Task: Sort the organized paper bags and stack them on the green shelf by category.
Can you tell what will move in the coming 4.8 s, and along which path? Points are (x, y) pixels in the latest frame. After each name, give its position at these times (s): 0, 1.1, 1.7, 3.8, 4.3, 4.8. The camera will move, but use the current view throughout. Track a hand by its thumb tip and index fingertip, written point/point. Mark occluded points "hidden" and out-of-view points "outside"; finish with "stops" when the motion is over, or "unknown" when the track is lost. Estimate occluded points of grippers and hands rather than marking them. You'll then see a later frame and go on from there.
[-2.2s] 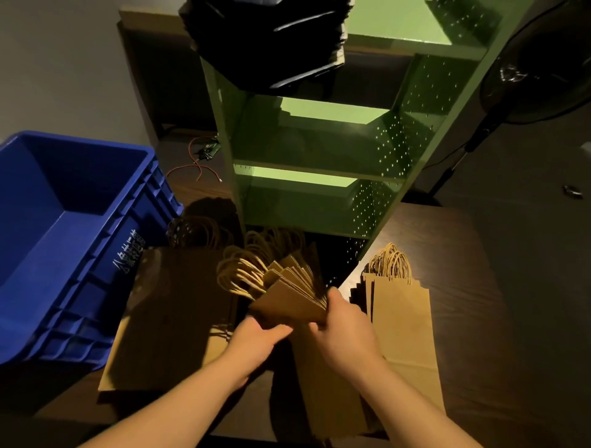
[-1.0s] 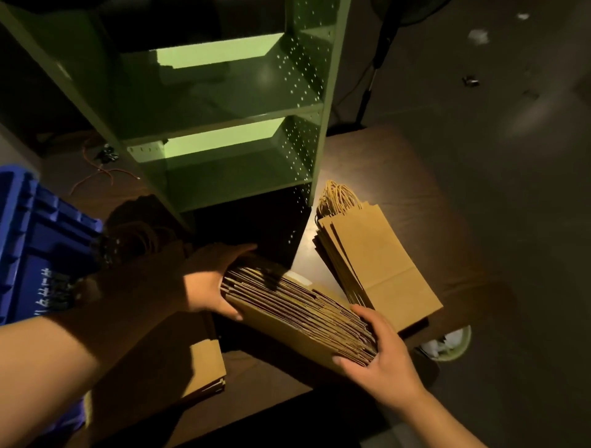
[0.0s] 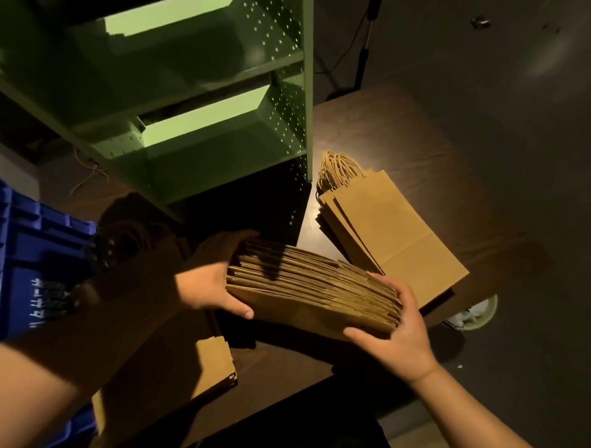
stack of narrow brown paper bags: (312, 290) (294, 289) (291, 294) (245, 162) (229, 141) (207, 111)
left hand: (249, 314)/(261, 283) (256, 305)/(254, 279) (267, 285)/(273, 283) unknown
right hand: (348, 337)/(370, 278) (309, 302)/(306, 279) (281, 278)/(276, 253) (212, 128)/(232, 114) (197, 117)/(207, 111) (169, 66)/(191, 79)

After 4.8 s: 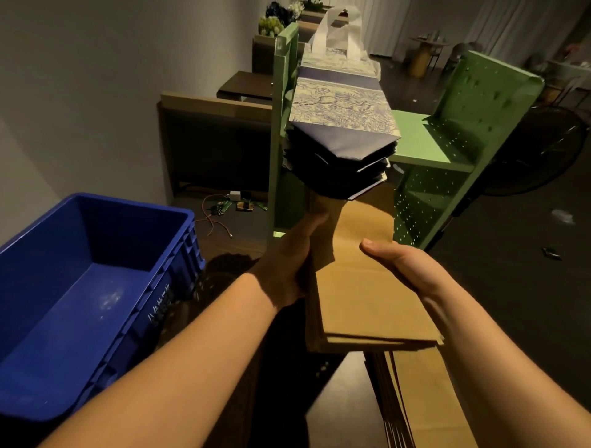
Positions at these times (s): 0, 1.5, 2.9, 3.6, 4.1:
stack of narrow brown paper bags: (365, 268) (320, 220) (311, 215) stops
left hand: (331, 212)/(341, 233) (294, 238)/(281, 210) (281, 246)/(282, 231) (278, 245)/(280, 229) (272, 233)/(279, 219)
right hand: (360, 243)/(358, 244) (346, 241)/(361, 220) (346, 246)/(332, 261) (344, 247)/(337, 255) (347, 242)/(352, 222)

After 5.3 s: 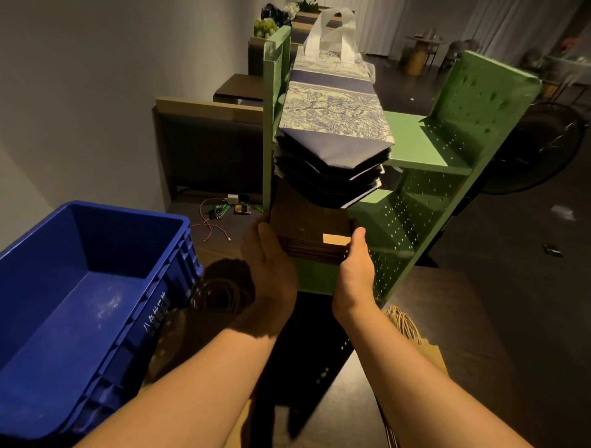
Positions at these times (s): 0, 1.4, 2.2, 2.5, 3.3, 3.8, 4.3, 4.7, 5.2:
stack of narrow brown paper bags: (425, 365) (425, 365) (484, 429) (503, 434) (490, 421) (493, 423) (483, 420) (473, 420) (537, 410)
left hand: (260, 223)/(271, 212) (362, 379)/(364, 391) (405, 425)/(398, 430) (367, 398)/(312, 339) (357, 434)/(362, 362) (362, 441)/(367, 374) (365, 431)/(360, 378) (361, 430)/(361, 378) (374, 317)/(372, 357)
right hand: (353, 227)/(331, 235) (448, 399)/(470, 391) (418, 417)/(424, 402) (421, 419)/(422, 411) outside/(455, 411) outside/(450, 423) outside/(443, 417) (415, 426)/(414, 416) (435, 411)/(436, 402)

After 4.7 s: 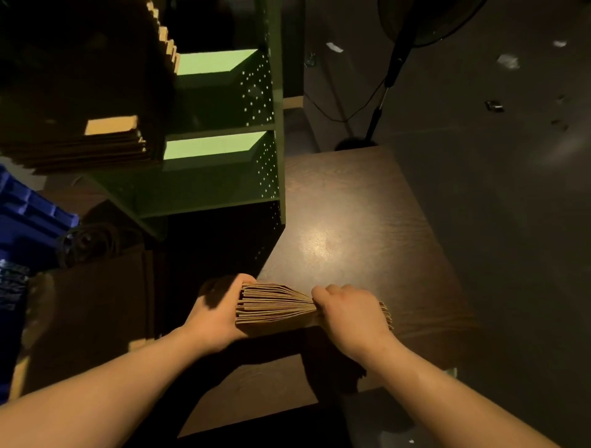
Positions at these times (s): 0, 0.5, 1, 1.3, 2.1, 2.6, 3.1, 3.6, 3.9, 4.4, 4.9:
stack of narrow brown paper bags: (303, 307) (309, 288) (274, 247) (267, 220) (250, 179) (240, 157) (244, 169) (258, 188) (245, 173) (219, 119) (213, 96)
left hand: (264, 331)/(259, 284) (201, 219)/(239, 264) (215, 230)/(221, 164) (227, 165)/(221, 154) (165, 95)/(209, 149) (180, 122)/(220, 156) (191, 112)/(222, 142) (186, 88)/(223, 130) (163, 88)/(215, 118) (198, 157)/(218, 173) (204, 143)/(219, 153)
right hand: (318, 311)/(316, 302) (322, 295)/(323, 286) (286, 253)/(284, 234) (271, 220)/(275, 206) (252, 176)/(258, 162) (235, 160)/(242, 156) (236, 171)/(244, 168) (252, 187)/(259, 180) (239, 169)/(247, 163) (222, 115)/(240, 137) (247, 139)/(247, 160)

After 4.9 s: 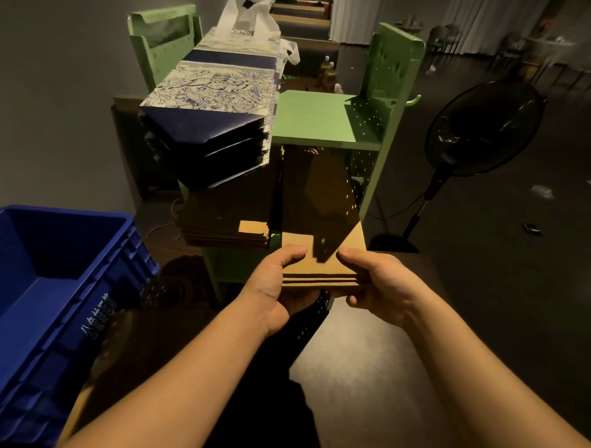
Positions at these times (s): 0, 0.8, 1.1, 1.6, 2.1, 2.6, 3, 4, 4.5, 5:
stack of narrow brown paper bags: (321, 217) (319, 201) stops
left hand: (311, 249)/(317, 256) (290, 222)/(295, 230) (292, 242)/(276, 251) (291, 243)/(293, 251) (293, 252)/(296, 252) (290, 259)/(292, 256) (286, 263)/(290, 256) (275, 257)/(267, 247) (284, 240)/(271, 223) (282, 239)/(273, 230)
right hand: (340, 251)/(332, 262) (337, 219)/(326, 233) (355, 242)/(365, 223) (341, 253)/(354, 222) (346, 255)/(356, 231) (344, 246)/(353, 220) (350, 242)/(354, 222) (348, 254)/(356, 233) (353, 243)/(357, 224) (360, 240)/(364, 222)

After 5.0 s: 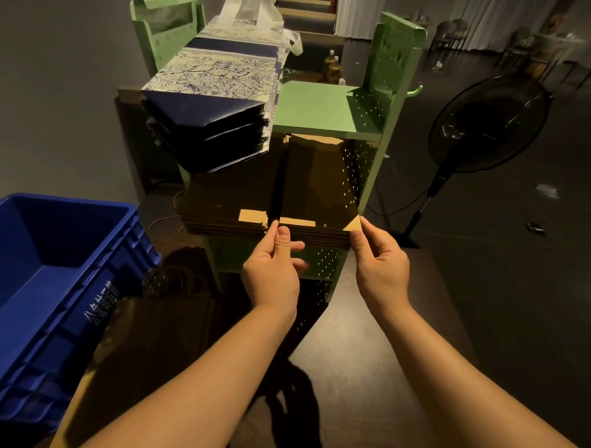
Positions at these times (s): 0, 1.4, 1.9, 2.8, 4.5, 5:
stack of wide brown paper bags: (140, 358) (140, 358) (140, 358) (141, 368) (239, 381) (263, 326)
left hand: (281, 228)/(272, 220) (262, 246)/(277, 246) (205, 302)/(220, 304) (88, 374)/(98, 379) (216, 340)/(227, 341) unknown
right hand: (358, 230)/(363, 214) (364, 240)/(352, 226) (305, 308)/(294, 308) (200, 350)/(203, 349) (277, 351)/(285, 336) (297, 310)/(302, 302)

